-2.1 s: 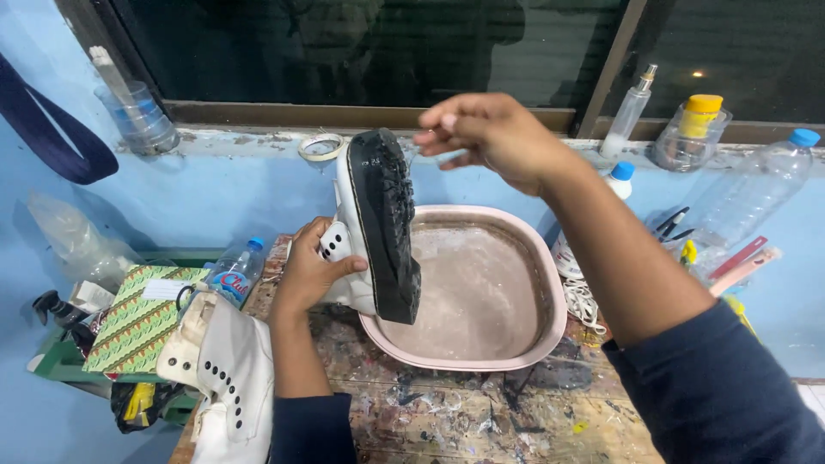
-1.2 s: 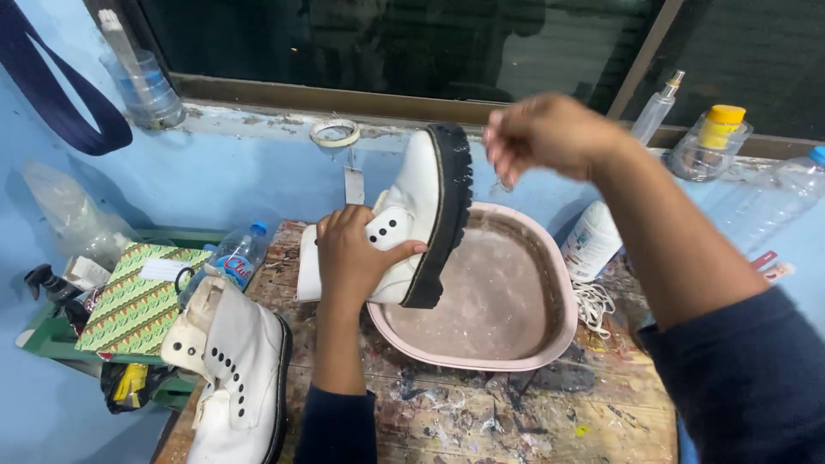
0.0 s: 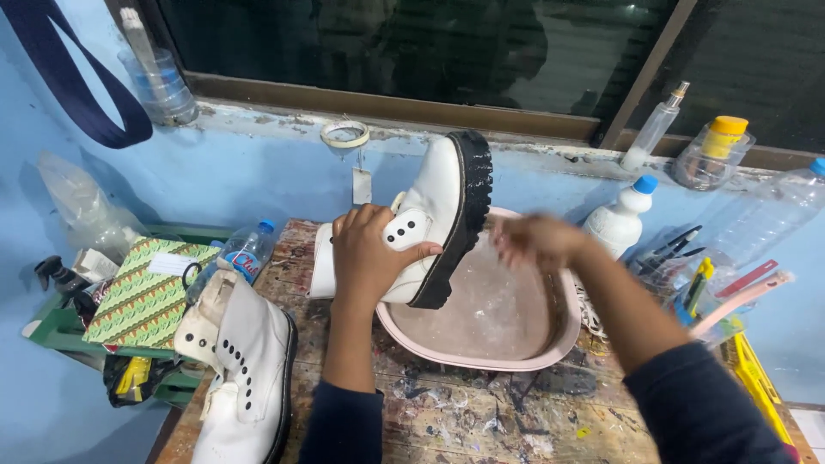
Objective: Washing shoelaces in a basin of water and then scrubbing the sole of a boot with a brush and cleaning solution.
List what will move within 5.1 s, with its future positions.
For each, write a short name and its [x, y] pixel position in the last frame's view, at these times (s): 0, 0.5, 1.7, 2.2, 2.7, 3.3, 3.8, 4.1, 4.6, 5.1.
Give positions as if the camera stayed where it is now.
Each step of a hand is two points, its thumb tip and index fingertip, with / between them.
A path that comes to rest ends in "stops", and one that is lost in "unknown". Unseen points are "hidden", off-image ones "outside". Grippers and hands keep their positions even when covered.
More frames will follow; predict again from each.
white boot with black sole: [423, 227] [429, 231] [406, 221] [399, 219] [395, 216] [397, 222] [373, 220] [376, 222] [396, 226] [401, 227]
left hand: [440, 252]/[394, 234] [442, 252]/[398, 222] [415, 229]/[374, 231] [396, 217]/[366, 232] [393, 214]/[364, 229] [357, 208]/[366, 231] [320, 216]/[342, 243] [323, 212]/[347, 240] [354, 211]/[352, 241] [359, 206]/[362, 241]
right hand: [496, 223]/[492, 249] [499, 78]/[483, 96] [488, 128]/[474, 121] [472, 300]/[469, 312] [458, 206]/[447, 207] [469, 250]/[464, 262] [472, 308]/[474, 316] [476, 261]/[471, 279] [477, 108]/[469, 121] [484, 283]/[481, 303]

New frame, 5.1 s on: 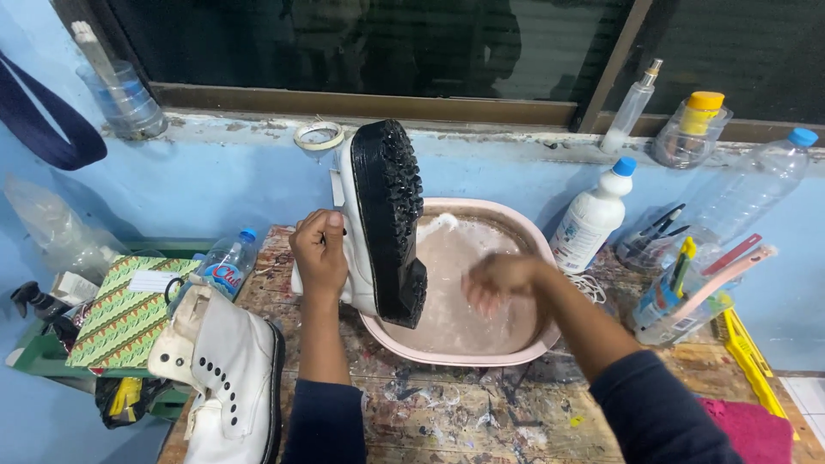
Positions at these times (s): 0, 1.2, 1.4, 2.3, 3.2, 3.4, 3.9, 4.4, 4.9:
left hand: [332, 209]/[338, 245] [344, 206]/[347, 242] [345, 213]/[351, 234] [351, 207]/[353, 237] [347, 206]/[350, 235] [350, 206]/[353, 237] [350, 205]/[353, 234] [346, 205]/[350, 237] [341, 207]/[347, 232]
right hand: [469, 277]/[468, 298] [468, 220]/[464, 243] [464, 82]/[437, 93] [458, 188]/[447, 202] [466, 260]/[462, 275] [448, 178]/[441, 196] [470, 265]/[469, 277] [454, 190]/[444, 208] [473, 304]/[465, 294]

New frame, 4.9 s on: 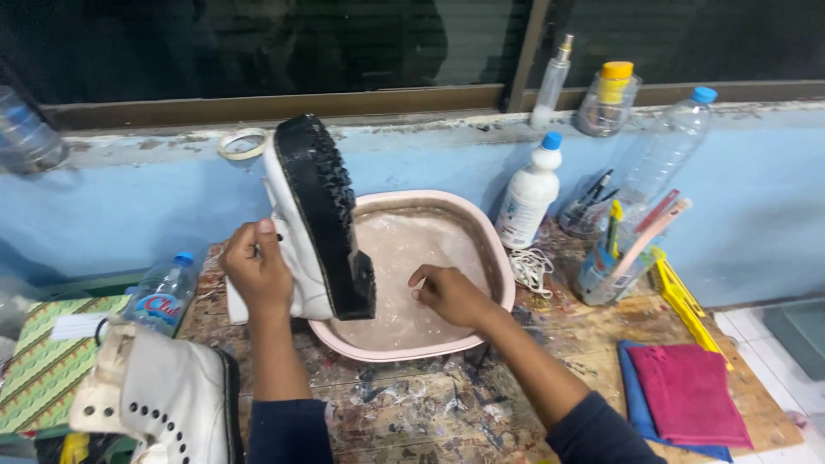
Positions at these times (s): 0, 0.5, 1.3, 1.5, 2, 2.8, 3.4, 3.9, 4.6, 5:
white boot with black sole: [311, 227] [316, 225] [313, 229] [312, 228] [309, 230] [310, 230] [310, 230] [303, 231] [304, 243] [328, 246]
pink long-handled brush: [641, 244] [641, 244] [643, 244] [653, 234] [690, 228] [700, 235] [723, 224] [625, 233] [347, 260] [365, 253]
left hand: [262, 220]/[275, 245] [261, 220]/[274, 250] [264, 224]/[269, 260] [265, 223]/[266, 262] [262, 224]/[263, 264] [261, 224]/[264, 263] [261, 226]/[265, 261] [277, 232]/[274, 249] [266, 239]/[270, 254] [290, 233]/[295, 236]
right hand: [420, 296]/[411, 287] [480, 251]/[467, 234] [660, 220]/[671, 212] [671, 208]/[681, 198] [729, 204]/[744, 195] [744, 219]/[751, 207] [787, 204]/[800, 201] unknown

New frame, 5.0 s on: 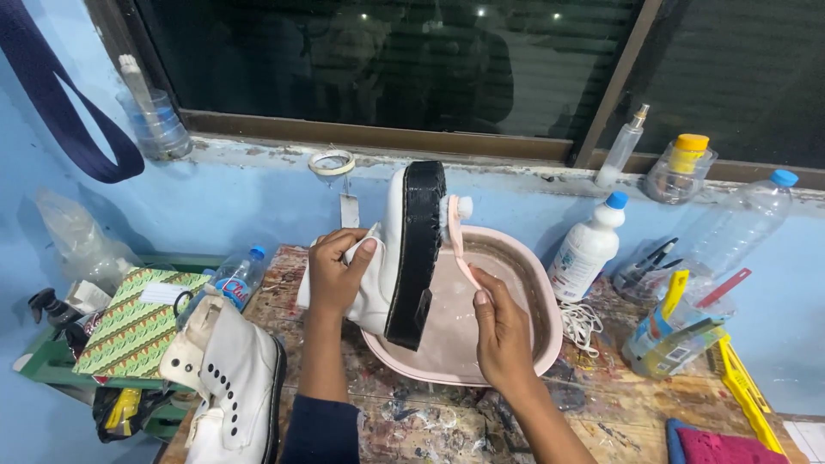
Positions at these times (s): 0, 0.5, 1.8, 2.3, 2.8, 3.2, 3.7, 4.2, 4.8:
white boot with black sole: [400, 258] [391, 261] [389, 246] [363, 237] [381, 242] [412, 279] [432, 301] [441, 311] [434, 309]
pink long-handled brush: [463, 258] [434, 264] [450, 244] [445, 227] [426, 222] [473, 275] [536, 284] [545, 295] [531, 290]
left hand: [372, 240]/[372, 245] [384, 207]/[372, 175] [372, 193]/[375, 159] [322, 191]/[334, 168] [354, 178]/[368, 167] [437, 186]/[448, 197] [493, 222]/[489, 221] [517, 241]/[509, 243] [498, 232]/[498, 233]
right hand: [480, 294]/[471, 269] [455, 303]/[445, 275] [475, 278]/[459, 262] [468, 256]/[450, 247] [452, 254]/[437, 237] [497, 303]/[484, 285] [555, 316]/[551, 315] [557, 325]/[551, 330] [558, 316]/[547, 308]

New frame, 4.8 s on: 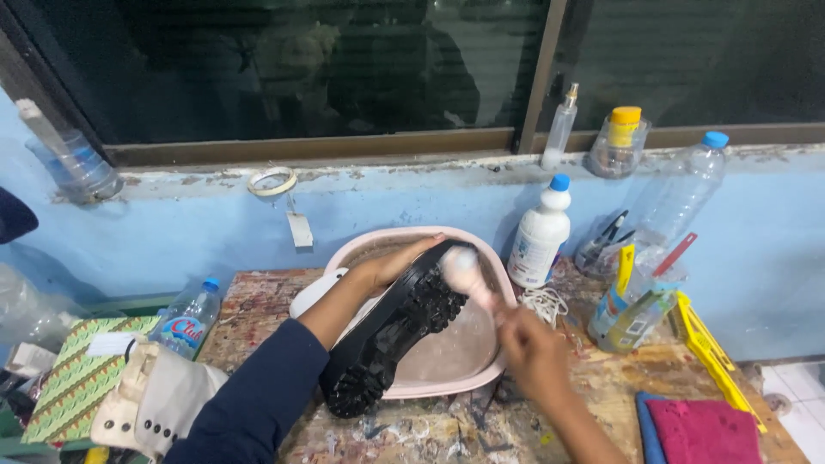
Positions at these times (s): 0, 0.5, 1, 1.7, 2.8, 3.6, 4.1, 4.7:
white boot with black sole: [387, 325] [388, 317] [388, 320] [388, 327] [391, 345] [390, 343] [387, 337] [368, 322]
pink long-handled brush: [481, 291] [494, 301] [481, 316] [479, 292] [484, 319] [467, 331] [455, 323] [450, 298]
left hand: [438, 238]/[445, 235] [434, 232]/[436, 230] [433, 234]/[433, 231] [430, 232]/[431, 229] [448, 256]/[446, 276] [442, 251]/[437, 266] [426, 245]/[429, 263] [381, 226]/[389, 242]
right hand: [510, 314]/[498, 307] [510, 327]/[502, 312] [499, 341]/[490, 320] [496, 323]/[488, 304] [495, 334]/[486, 333] [483, 343]/[478, 349] [472, 336]/[469, 340] [464, 321]/[457, 316]

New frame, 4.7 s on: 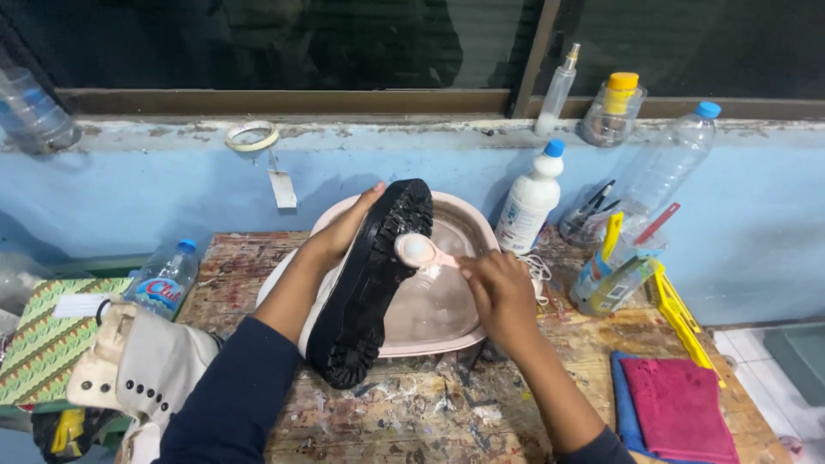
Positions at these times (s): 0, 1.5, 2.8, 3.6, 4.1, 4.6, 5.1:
white boot with black sole: [361, 284] [334, 273] [358, 289] [359, 291] [357, 285] stops
pink long-handled brush: [447, 260] [387, 266] [678, 216] [688, 199] [413, 263] [422, 244] [404, 244]
left hand: [378, 185]/[383, 203] [299, 184]/[326, 192] [377, 207]/[387, 211] [374, 212]/[380, 214] [362, 194]/[378, 212] [366, 198]/[378, 214] [369, 209]/[378, 206]
right hand: [461, 283]/[454, 279] [407, 291]/[390, 287] [652, 247]/[647, 245] [718, 215]/[713, 209] [445, 282]/[428, 274] [450, 267]/[435, 257] [423, 266]/[412, 258]

